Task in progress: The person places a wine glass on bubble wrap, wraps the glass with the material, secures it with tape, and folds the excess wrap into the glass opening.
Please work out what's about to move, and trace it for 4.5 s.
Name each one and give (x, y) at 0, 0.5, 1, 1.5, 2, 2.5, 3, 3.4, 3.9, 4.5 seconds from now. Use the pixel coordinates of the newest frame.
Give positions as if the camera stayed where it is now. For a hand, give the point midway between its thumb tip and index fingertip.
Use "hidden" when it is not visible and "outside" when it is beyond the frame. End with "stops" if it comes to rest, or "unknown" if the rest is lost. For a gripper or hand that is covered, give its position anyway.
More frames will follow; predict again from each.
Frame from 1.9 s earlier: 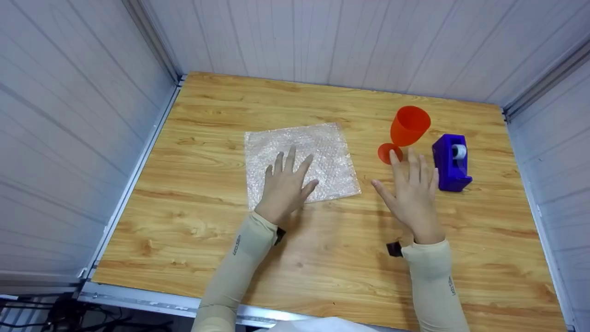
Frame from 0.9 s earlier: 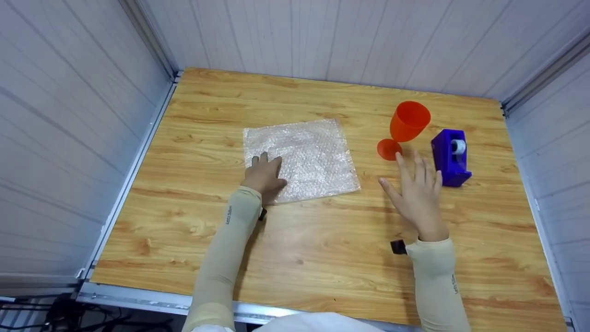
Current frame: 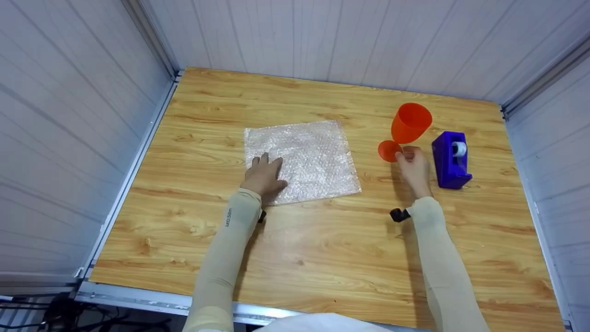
orange plastic wine glass: (406, 129) (402, 125) (403, 116) (416, 118) (419, 130) (418, 137) (409, 133) (379, 133) (332, 141) (312, 150)
clear bubble wrap sheet: (301, 162) (301, 161) (302, 161) (318, 165) (334, 170) (346, 172) stops
left hand: (281, 171) (281, 170) (282, 170) (296, 173) (312, 177) (323, 180) (318, 176) (297, 167) (289, 169) (287, 170)
right hand: (398, 149) (389, 139) (389, 133) (401, 137) (403, 148) (401, 154) (391, 158) (366, 162) (325, 167) (307, 173)

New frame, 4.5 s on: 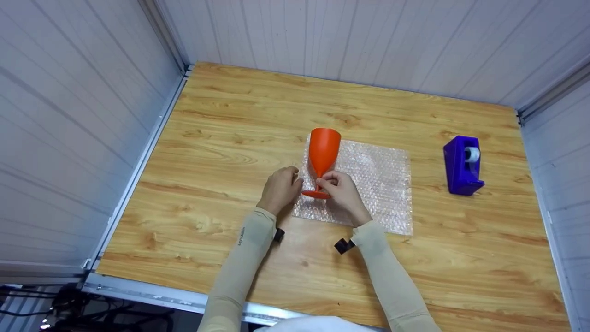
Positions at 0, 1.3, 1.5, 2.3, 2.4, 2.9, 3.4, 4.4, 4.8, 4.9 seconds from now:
orange plastic wine glass: (322, 160) (317, 162) (317, 161) (320, 162) (321, 162) (324, 162) (328, 163) (337, 165) stops
left hand: (296, 174) (307, 153) (309, 152) (314, 152) (315, 153) (318, 151) (314, 148) (324, 150) stops
right hand: (315, 179) (309, 180) (310, 180) (325, 159) (326, 159) (330, 157) (335, 157) (345, 158) stops

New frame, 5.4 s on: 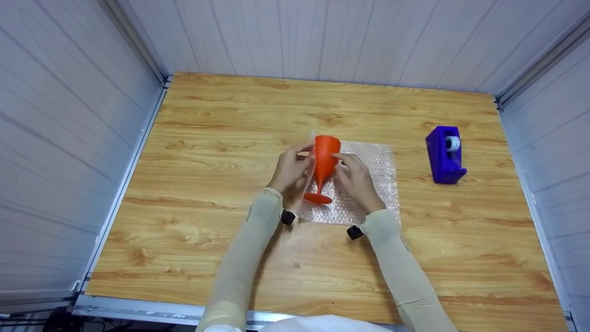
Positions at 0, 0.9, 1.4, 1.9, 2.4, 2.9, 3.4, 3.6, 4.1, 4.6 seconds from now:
orange plastic wine glass: (324, 165) (329, 164) (332, 164) (334, 164) (337, 164) (339, 164) (341, 164) stops
left hand: (313, 149) (316, 148) (321, 148) (327, 147) (333, 148) stops
right hand: (331, 159) (335, 160) (337, 161) (339, 162) (335, 162) (337, 162) (340, 161) (339, 161) (344, 161) (345, 162)

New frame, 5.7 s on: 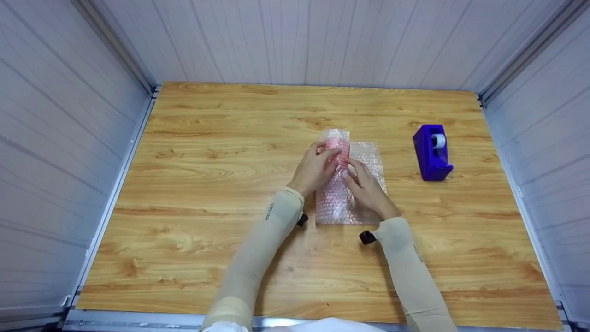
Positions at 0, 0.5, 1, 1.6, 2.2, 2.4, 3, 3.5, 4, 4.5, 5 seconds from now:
orange plastic wine glass: (336, 167) (336, 166) (338, 167) (339, 167) (338, 166) (339, 166) (342, 167) (344, 167) (345, 168) (348, 168) (350, 167)
left hand: (336, 154) (337, 153) (331, 150) (335, 151) (327, 150) (329, 152) (336, 153) (339, 154) (342, 154) (349, 156) (347, 154)
right hand: (342, 165) (343, 163) (344, 163) (347, 166) (346, 168) (346, 168) (349, 168) (352, 169) stops

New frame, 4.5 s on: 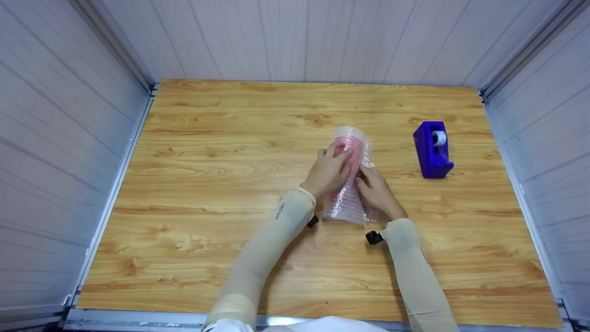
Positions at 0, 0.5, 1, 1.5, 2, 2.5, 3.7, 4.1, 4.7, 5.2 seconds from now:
orange plastic wine glass: (348, 166) (349, 165) (350, 166) (353, 166) (353, 166) (355, 167) stops
left hand: (349, 153) (347, 152) (351, 154) (354, 153) (353, 155) (359, 156) (365, 157) (369, 157) (368, 158) (363, 157)
right hand: (353, 170) (355, 169) (358, 169) (367, 160) (362, 161) (364, 162) (368, 175) stops

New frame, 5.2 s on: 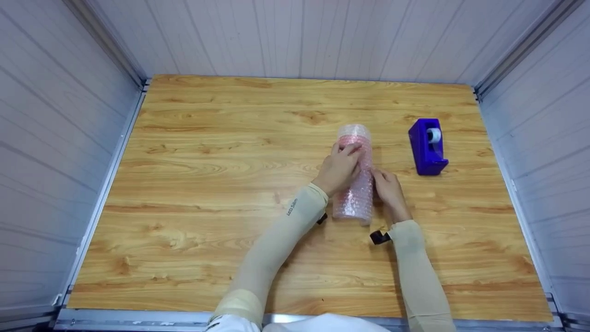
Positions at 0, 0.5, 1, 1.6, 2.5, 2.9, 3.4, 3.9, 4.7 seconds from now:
orange plastic wine glass: (354, 164) (348, 164) (341, 165) (331, 169) (326, 170) stops
clear bubble wrap sheet: (354, 172) (347, 172) (340, 173) (330, 178) (326, 179) stops
left hand: (359, 154) (348, 153) (335, 154) (325, 154) stops
right hand: (366, 169) (357, 166) (352, 166) (339, 167) (331, 168) (330, 168) stops

